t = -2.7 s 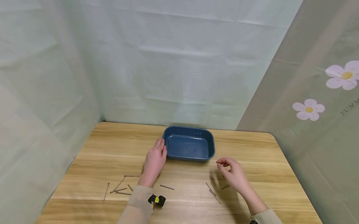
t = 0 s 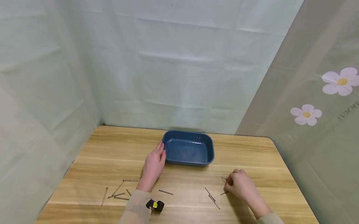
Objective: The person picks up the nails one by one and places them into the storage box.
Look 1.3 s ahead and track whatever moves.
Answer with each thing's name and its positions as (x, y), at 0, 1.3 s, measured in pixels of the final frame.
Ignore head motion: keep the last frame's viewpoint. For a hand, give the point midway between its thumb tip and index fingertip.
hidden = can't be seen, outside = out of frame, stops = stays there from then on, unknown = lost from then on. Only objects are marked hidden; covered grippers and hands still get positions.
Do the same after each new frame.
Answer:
thin metal nail: (224, 181) (230, 169)
right hand: (223, 187) (228, 172)

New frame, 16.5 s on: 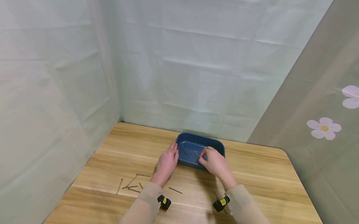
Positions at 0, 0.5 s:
thin metal nail: (197, 154) (190, 151)
right hand: (195, 159) (187, 155)

